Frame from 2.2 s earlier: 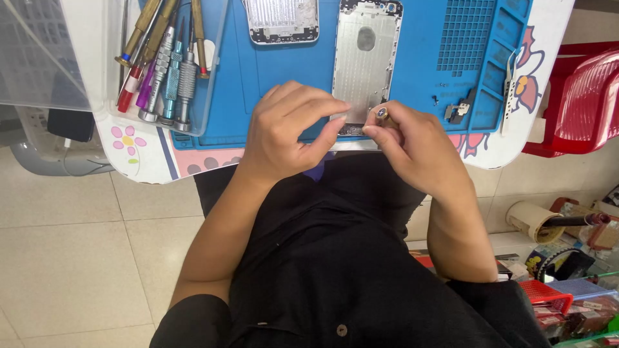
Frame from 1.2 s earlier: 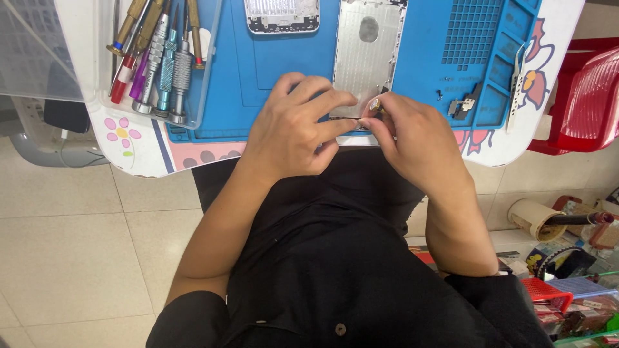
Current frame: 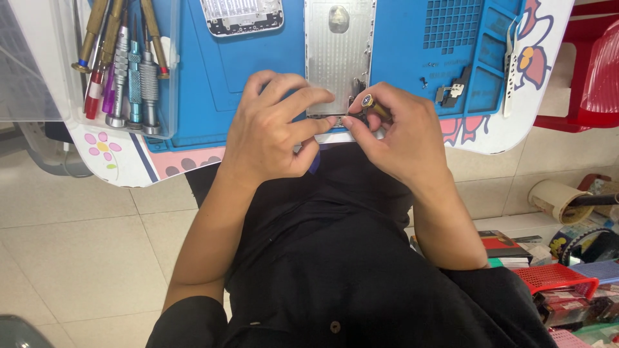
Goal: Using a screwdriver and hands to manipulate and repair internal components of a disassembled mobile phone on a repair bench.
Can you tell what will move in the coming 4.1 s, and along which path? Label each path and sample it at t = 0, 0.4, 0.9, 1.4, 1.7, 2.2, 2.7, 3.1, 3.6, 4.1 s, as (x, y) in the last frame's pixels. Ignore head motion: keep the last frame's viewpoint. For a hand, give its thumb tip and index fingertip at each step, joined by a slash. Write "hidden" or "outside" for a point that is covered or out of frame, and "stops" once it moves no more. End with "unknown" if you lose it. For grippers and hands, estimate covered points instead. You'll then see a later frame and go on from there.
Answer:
gold precision screwdriver: (378, 110) (373, 109) (435, 121) (502, 117) (480, 95) (481, 98) (410, 96) (394, 106) (388, 104) (387, 104)
left hand: (313, 133)/(327, 125) (309, 133)/(325, 119) (305, 124)/(326, 108) (309, 118)/(330, 104) (312, 118)/(332, 101) (317, 108)/(331, 96) (332, 119)/(326, 93) (334, 125)/(328, 108) (331, 122)/(321, 116) (329, 117)/(318, 112)
right hand: (347, 120)/(357, 110) (343, 118)/(355, 107) (408, 105)/(414, 101) (534, 134)/(497, 104) (485, 100)/(465, 83) (502, 108)/(475, 83) (406, 97)/(395, 92) (382, 106)/(374, 103) (374, 103)/(368, 99) (375, 103)/(369, 97)

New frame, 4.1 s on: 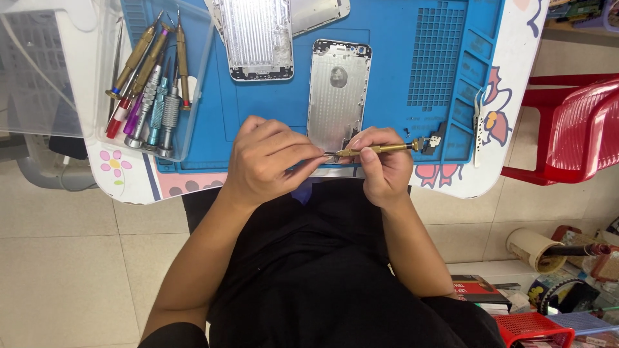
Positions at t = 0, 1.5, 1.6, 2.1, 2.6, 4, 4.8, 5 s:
gold precision screwdriver: (375, 150) (390, 152) (386, 154) (373, 161) (369, 161) (351, 168) (339, 168) (339, 170)
left hand: (325, 158)/(315, 154) (325, 170)/(321, 161) (327, 170)/(321, 160) (322, 168)/(321, 159) stops
right hand: (364, 148)/(360, 142) (374, 158)/(367, 150) (367, 159)/(360, 152) (349, 162)/(349, 155) (345, 160)/(346, 155) (325, 164)/(332, 133) (333, 171)/(333, 161) (322, 176)/(328, 152)

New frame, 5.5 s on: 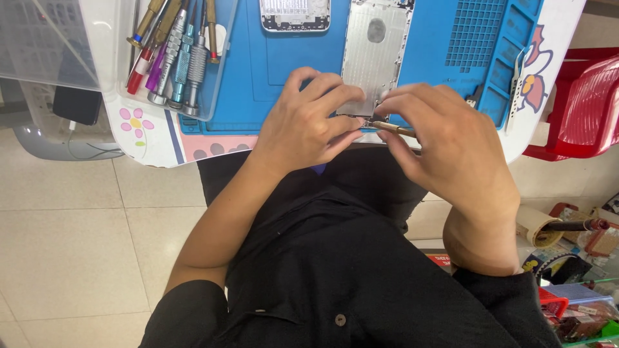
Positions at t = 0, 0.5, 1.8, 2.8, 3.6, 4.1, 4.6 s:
gold precision screwdriver: (394, 129) (397, 138) (451, 134) (452, 120) (452, 120) (433, 119) (419, 109)
left hand: (361, 133)/(354, 124) (361, 131)/(354, 125) (362, 117)/(368, 97) (362, 114)/(367, 96) (360, 112)/(364, 95) (367, 125)/(365, 98) (364, 120)/(356, 111)
right hand: (381, 132)/(386, 111) (379, 129)/(380, 126) (443, 140)/(450, 126) (440, 146)/(450, 119) (445, 148)/(448, 120) (452, 121)/(444, 116) (439, 109)/(424, 104)

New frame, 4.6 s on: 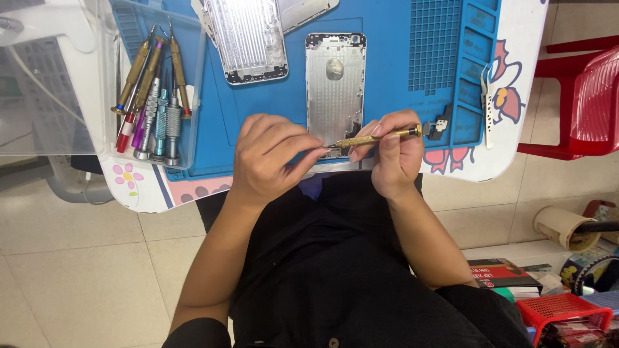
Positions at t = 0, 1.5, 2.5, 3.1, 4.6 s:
gold precision screwdriver: (375, 137) (374, 137) (375, 137) (374, 138) (370, 154)
left hand: (326, 151)/(315, 145) (329, 150)/(317, 146) (322, 146)/(316, 146) (322, 148)/(316, 145) (302, 138)/(311, 132)
right hand: (391, 137)/(381, 130) (388, 135)/(378, 131) (391, 136)/(380, 130) (390, 138)/(380, 131) (377, 163)/(370, 148)

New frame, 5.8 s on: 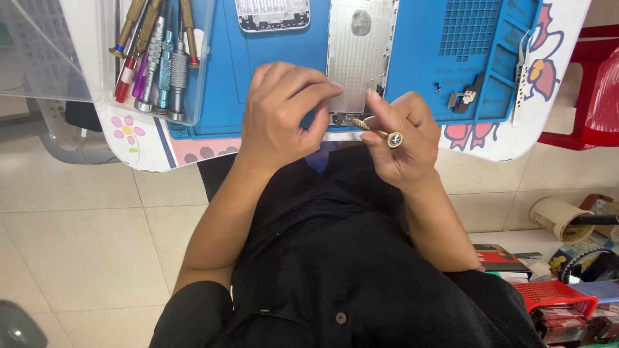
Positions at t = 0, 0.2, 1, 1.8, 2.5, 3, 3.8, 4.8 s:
gold precision screwdriver: (377, 131) (364, 144) hidden hidden hidden (467, 145) (472, 83) (479, 74)
right hand: (358, 129)/(372, 96) (340, 145)/(346, 112) (355, 154)/(326, 131) (368, 130)/(342, 107) (356, 128)/(357, 105) (470, 132)/(501, 101) (444, 80)/(453, 83) (456, 71)/(462, 70)

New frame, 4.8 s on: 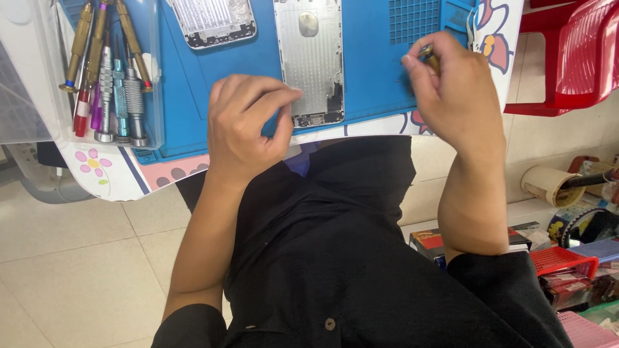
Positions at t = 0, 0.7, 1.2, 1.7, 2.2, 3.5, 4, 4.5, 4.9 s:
gold precision screwdriver: (430, 60) (337, 110) (342, 119) (351, 117) (355, 137) (338, 133) (336, 132) (369, 118) (371, 119)
left hand: (284, 106)/(293, 96) (316, 138)/(304, 114) (312, 150)/(303, 133) (314, 145)/(303, 128) (313, 151)/(299, 132) (286, 134)/(298, 101) (291, 117)/(297, 103) (289, 128)/(301, 119) (291, 124)/(302, 118)
right hand: (408, 61)/(414, 59) (312, 124)/(308, 124) (316, 137)/(312, 133) (318, 132)/(319, 131) (316, 133)/(318, 127) (312, 124)/(314, 118) (314, 131)/(315, 120) (334, 120)/(335, 109) (337, 120)/(337, 111)

